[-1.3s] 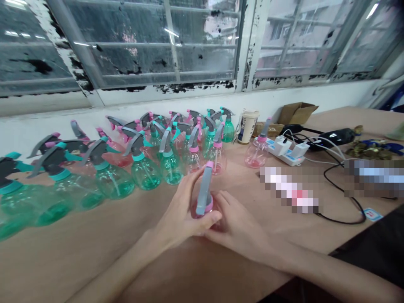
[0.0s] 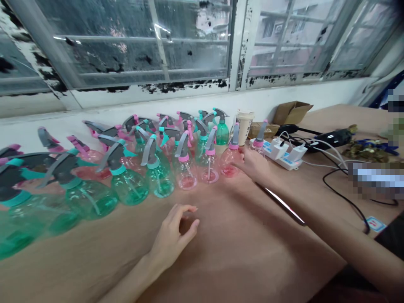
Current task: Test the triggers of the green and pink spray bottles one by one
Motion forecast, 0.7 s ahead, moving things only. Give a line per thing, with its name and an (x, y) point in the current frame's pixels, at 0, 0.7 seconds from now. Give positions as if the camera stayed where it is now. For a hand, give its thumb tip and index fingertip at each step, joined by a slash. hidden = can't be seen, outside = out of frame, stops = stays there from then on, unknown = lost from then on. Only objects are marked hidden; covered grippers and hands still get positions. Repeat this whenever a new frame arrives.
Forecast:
right hand: (231, 161)/(236, 152) (245, 161)/(253, 147)

